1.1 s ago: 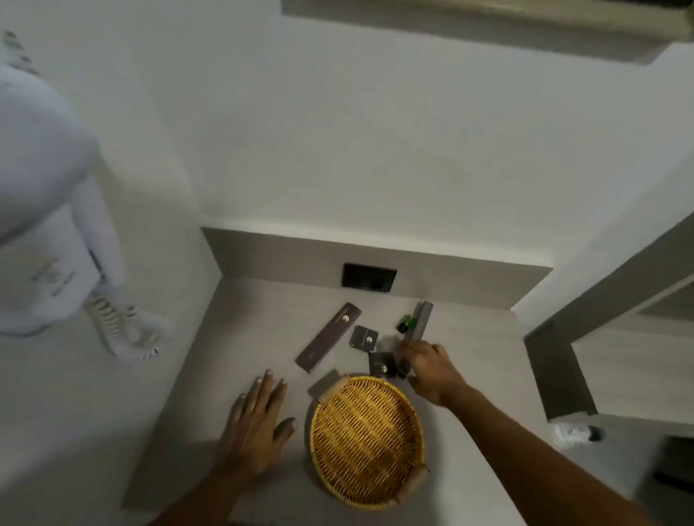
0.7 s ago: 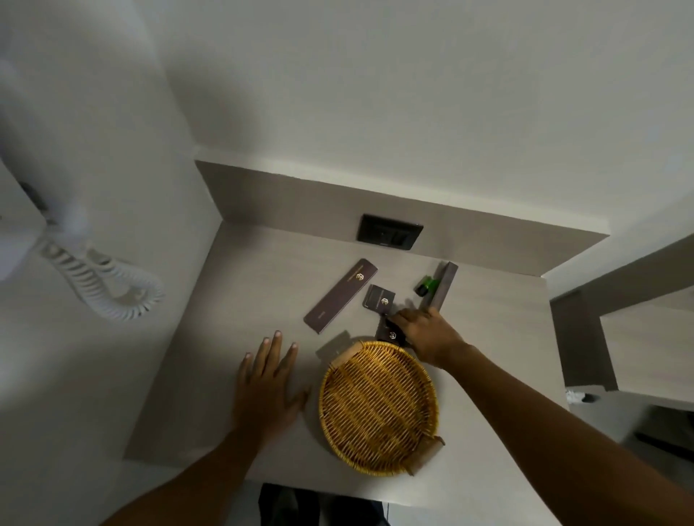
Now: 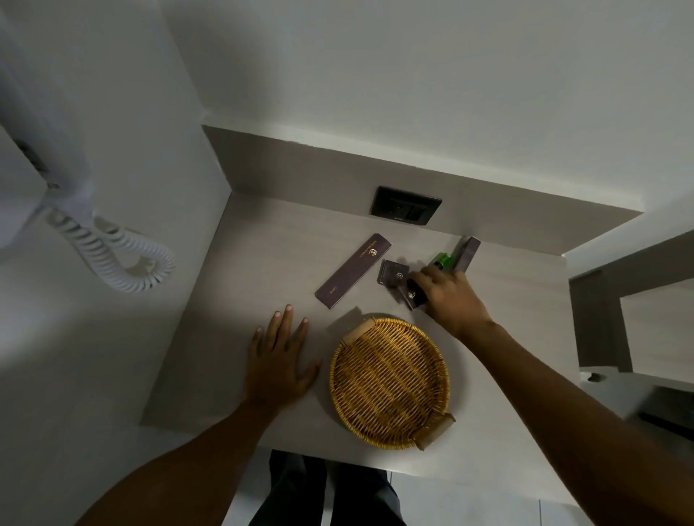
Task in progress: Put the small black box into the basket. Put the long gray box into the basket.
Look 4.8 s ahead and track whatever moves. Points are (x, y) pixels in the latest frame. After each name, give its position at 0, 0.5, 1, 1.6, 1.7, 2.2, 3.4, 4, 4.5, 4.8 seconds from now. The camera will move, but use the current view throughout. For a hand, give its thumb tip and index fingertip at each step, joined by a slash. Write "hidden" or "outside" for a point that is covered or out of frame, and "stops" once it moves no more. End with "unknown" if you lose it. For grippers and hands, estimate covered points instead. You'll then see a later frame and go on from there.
small black box: (413, 292) (361, 405) stops
small black box: (394, 273) (394, 273) (394, 273) (399, 273) (409, 283) (379, 391) (381, 385) stops
long gray box: (455, 269) (455, 269) (455, 269) (455, 269) (455, 269) (455, 269) (478, 313) (435, 387) (410, 401) (405, 396)
right hand: (426, 305)/(416, 272) (375, 410)/(357, 382) (394, 366)/(386, 334) (405, 290)/(406, 258) (416, 303)/(410, 268) (396, 390)/(373, 364) (485, 331)/(478, 312) (441, 404)/(424, 388) (426, 422)/(406, 396) (414, 314)/(404, 288)

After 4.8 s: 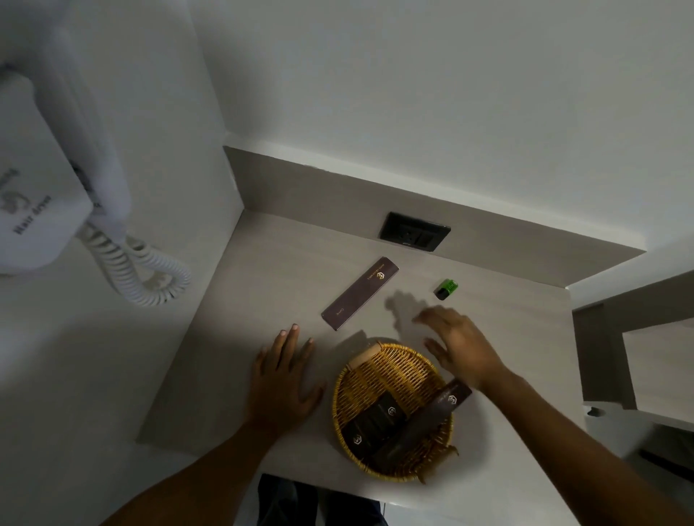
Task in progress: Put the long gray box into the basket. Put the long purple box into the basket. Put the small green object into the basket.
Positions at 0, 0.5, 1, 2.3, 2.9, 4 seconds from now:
long purple box: (360, 293) (372, 282) (400, 369) (381, 373) stops
small green and black object: (446, 290) (446, 290) (446, 290) (419, 384) (411, 392) (407, 369)
left hand: (322, 384)/(308, 343) (320, 385)/(308, 340) (322, 384)/(308, 342) (321, 384)/(307, 341) (321, 384)/(308, 341) (352, 374)/(341, 374)
right hand: (422, 340)/(413, 313) (419, 278)/(403, 253) (454, 360)/(426, 329) (410, 399)/(415, 381) (401, 398)/(411, 383) (462, 400)/(463, 389)

